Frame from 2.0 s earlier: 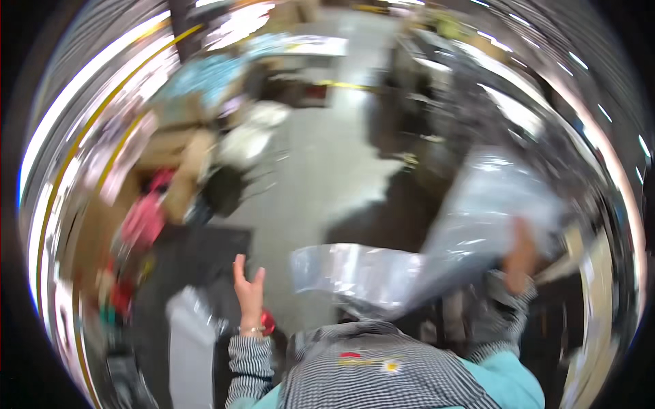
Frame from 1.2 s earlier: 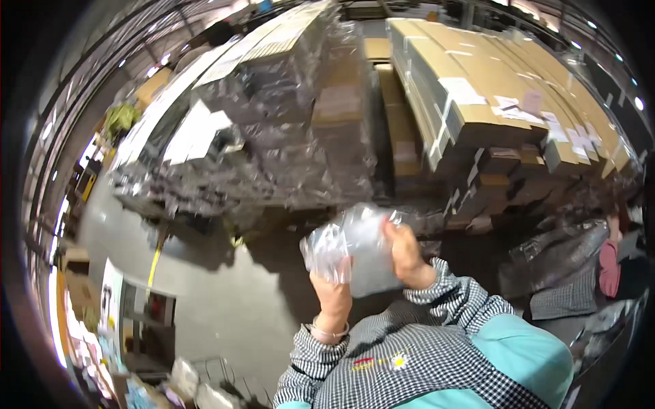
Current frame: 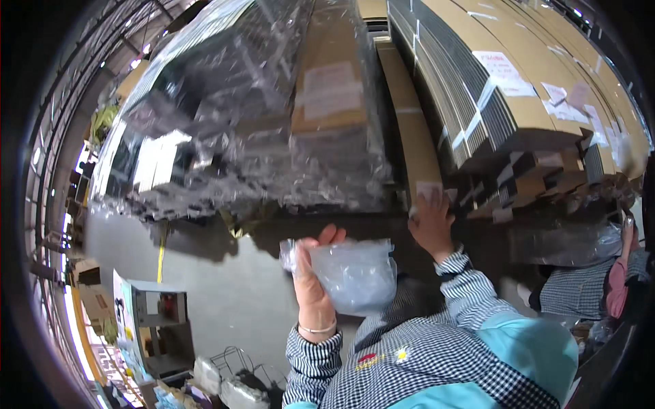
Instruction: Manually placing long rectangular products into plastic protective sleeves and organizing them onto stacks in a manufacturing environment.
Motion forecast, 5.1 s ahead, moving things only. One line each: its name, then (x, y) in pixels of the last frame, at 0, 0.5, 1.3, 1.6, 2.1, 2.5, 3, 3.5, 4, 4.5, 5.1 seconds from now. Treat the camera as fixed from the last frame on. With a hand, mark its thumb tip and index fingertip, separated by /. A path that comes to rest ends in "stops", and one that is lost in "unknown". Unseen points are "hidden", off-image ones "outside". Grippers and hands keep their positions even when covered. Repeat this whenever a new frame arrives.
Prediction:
bunch of clear plastic sleeves: (350, 274) (377, 325) (388, 324) (402, 321) (379, 290) (373, 274) (370, 253) hidden hidden hidden outside
long strapped bundle of brown panels: (411, 123) (424, 188) (424, 188) (424, 188) (424, 188) (410, 155) (409, 131) (404, 126) (408, 88) (432, 249) (403, 318)
left hand: (300, 249)/(314, 244) (350, 314)/(344, 302) (357, 302)/(362, 306) (381, 293)/(390, 291) (399, 306)/(404, 300) (400, 279)/(399, 273) (405, 248)/(401, 244) (391, 241)/(393, 224) (403, 236)/(396, 221) (398, 264)/(384, 243) outside/(256, 407)
right hand: (410, 215)/(419, 191) (414, 290)/(409, 288) (422, 293)/(415, 293) (442, 296)/(441, 315) (450, 296)/(451, 297) (445, 272)/(445, 265) (453, 251)/(454, 245) (441, 215)/(442, 209) (436, 213)/(437, 206) (429, 251)/(428, 241) (411, 311)/(418, 272)

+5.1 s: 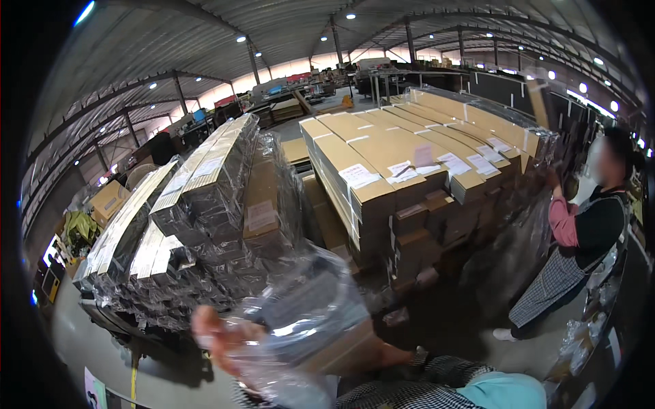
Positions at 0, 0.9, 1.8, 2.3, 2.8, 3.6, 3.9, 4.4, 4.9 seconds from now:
bunch of clear plastic sleeves: (276, 373) (277, 340) (264, 314) (290, 356) (335, 379) (346, 362) (328, 351) (327, 356) (326, 361)
long strapped bundle of brown panels: (319, 325) (289, 165) (254, 178) stops
long strapped bundle of brown panels: (325, 220) (325, 220) (325, 220) (325, 220) (325, 220) (341, 269) (336, 265) (323, 234) (337, 309)
left hand: (222, 343)/(220, 324) (266, 319)/(268, 305) (241, 302)/(237, 298) (249, 331)/(255, 319) (302, 358)/(312, 367) (357, 360)/(356, 357) (348, 341)/(344, 338) (342, 323)/(337, 321) (337, 338)/(330, 333)
right hand: (368, 368)/(361, 336) (273, 122)/(270, 128) (325, 257)/(329, 247) (296, 326)/(291, 321) (364, 350)/(371, 362) (388, 341)/(389, 339) (378, 320)/(379, 315) (366, 306)/(366, 301) (360, 318)/(359, 313)

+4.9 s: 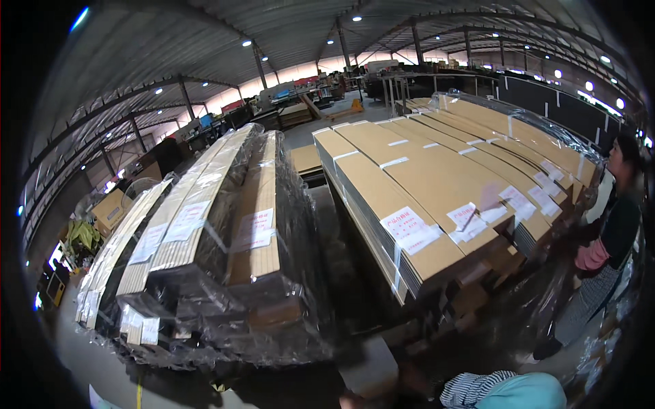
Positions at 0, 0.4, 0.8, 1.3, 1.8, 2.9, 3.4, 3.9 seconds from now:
long strapped bundle of brown panels: (368, 368) outside outside (340, 278) (288, 177) (244, 187) stops
long strapped bundle of brown panels: (374, 189) (374, 189) (374, 189) (374, 189) (374, 189) (374, 189) (374, 189) (407, 241)
left hand: (365, 392)/(358, 386) outside unknown
right hand: (392, 370)/(391, 363) (397, 378)/(396, 372) outside (366, 247)/(349, 224) (288, 140)/(278, 154) outside outside (517, 323)/(516, 324)

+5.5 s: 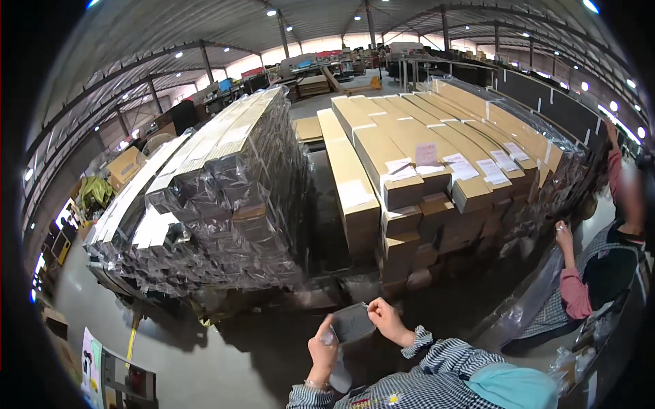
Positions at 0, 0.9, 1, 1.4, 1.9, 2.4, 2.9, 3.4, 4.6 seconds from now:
bunch of clear plastic sleeves: (340, 370) (274, 349) (269, 342) (267, 324) (264, 304) (269, 336) (325, 367) (368, 362) (358, 305)
long strapped bundle of brown panels: (353, 323) (322, 197) (317, 191) (325, 228) (319, 227) stops
long strapped bundle of brown panels: (346, 164) (346, 164) (346, 164) (346, 164) (346, 164) (341, 179) (353, 200) (353, 200) (357, 183)
left hand: (334, 331)/(329, 320) (237, 320)/(236, 303) (236, 320)/(237, 307) (227, 312)/(225, 307) (246, 291)/(244, 283) (232, 309)/(227, 294) (281, 326)/(282, 314) (353, 335)/(362, 341) (357, 263)/(357, 266)
right hand: (371, 312)/(371, 309) (320, 282)/(340, 260) (316, 239)/(332, 225) (320, 288)/(323, 281) (305, 225)/(306, 212) (358, 235)/(361, 216) (334, 343)/(336, 339) (419, 320)/(412, 338) (406, 251)/(404, 251)

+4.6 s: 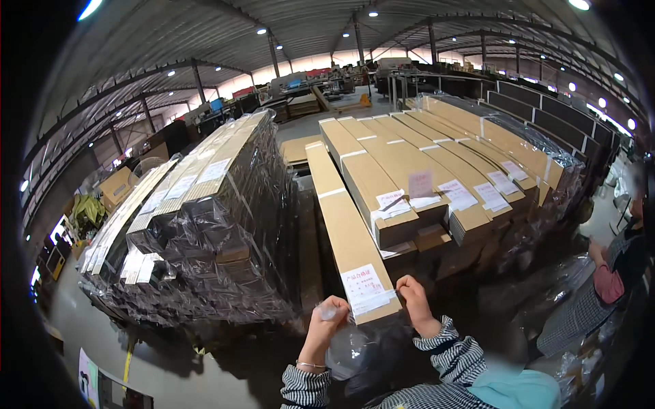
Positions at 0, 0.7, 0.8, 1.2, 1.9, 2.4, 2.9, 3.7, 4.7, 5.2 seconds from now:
bunch of clear plastic sleeves: (350, 350) (337, 380) (322, 377) (326, 378) (326, 402) outside (282, 391) hidden (299, 394) (341, 393)
long strapped bundle of brown panels: (343, 225) (344, 259) (341, 266) (328, 222) (341, 366) (317, 364) (292, 237) hidden hidden hidden
left hand: (347, 309)/(347, 311) (331, 324)/(332, 333) (332, 334)/(335, 346) (357, 361)/(345, 350) (327, 378)/(328, 371) (204, 404)/(211, 392) (287, 382)/(298, 378) (306, 329)/(308, 328) (254, 356)/(255, 344) (328, 369)/(321, 362)
right hand: (400, 290)/(397, 291) (392, 305)/(390, 315) (391, 315)/(389, 327) (390, 347)/(391, 341) (367, 344)/(366, 342) (350, 406)/(346, 382) (293, 241)/(319, 230) (302, 229)/(308, 226) (313, 367)/(315, 346) (366, 367)/(363, 361)

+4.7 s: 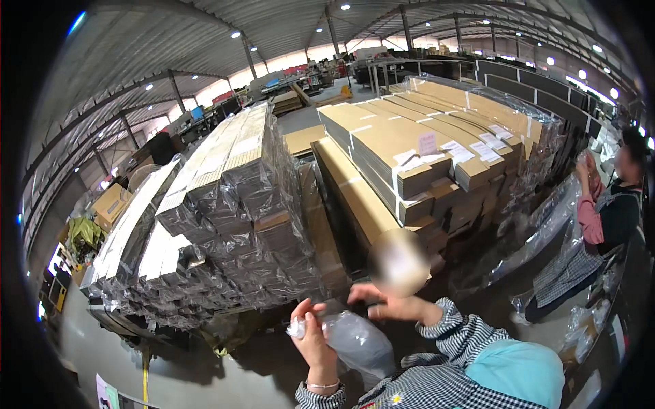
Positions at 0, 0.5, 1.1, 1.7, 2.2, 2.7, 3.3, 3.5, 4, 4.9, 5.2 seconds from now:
bunch of clear plastic sleeves: (356, 343) (401, 325) (391, 328) (375, 306) (376, 308) (380, 323) (385, 343) (375, 345) (329, 390) hidden hidden
long strapped bundle of brown panels: (360, 199) (360, 199) (360, 199) (356, 207) (359, 232) (331, 219) (383, 319) (383, 322) (385, 333) (333, 196) hidden
left hand: (307, 312)/(305, 301) (382, 306)/(374, 301) (382, 318)/(384, 311) (371, 275)/(374, 277) (367, 279)/(370, 281) (376, 316)/(364, 310) (371, 321)/(368, 307) (381, 328)/(373, 328) (267, 355)/(297, 350) (338, 322)/(340, 314) (322, 311)/(323, 302)
right hand: (364, 313)/(361, 294) (420, 289)/(416, 283) (433, 302)/(435, 301) (419, 250)/(418, 249) (409, 256)/(409, 268) (398, 293)/(396, 290) (409, 301)/(408, 297) (403, 294)/(400, 291) (391, 364)/(382, 341) (327, 176)/(330, 181) (310, 200)/(315, 200)

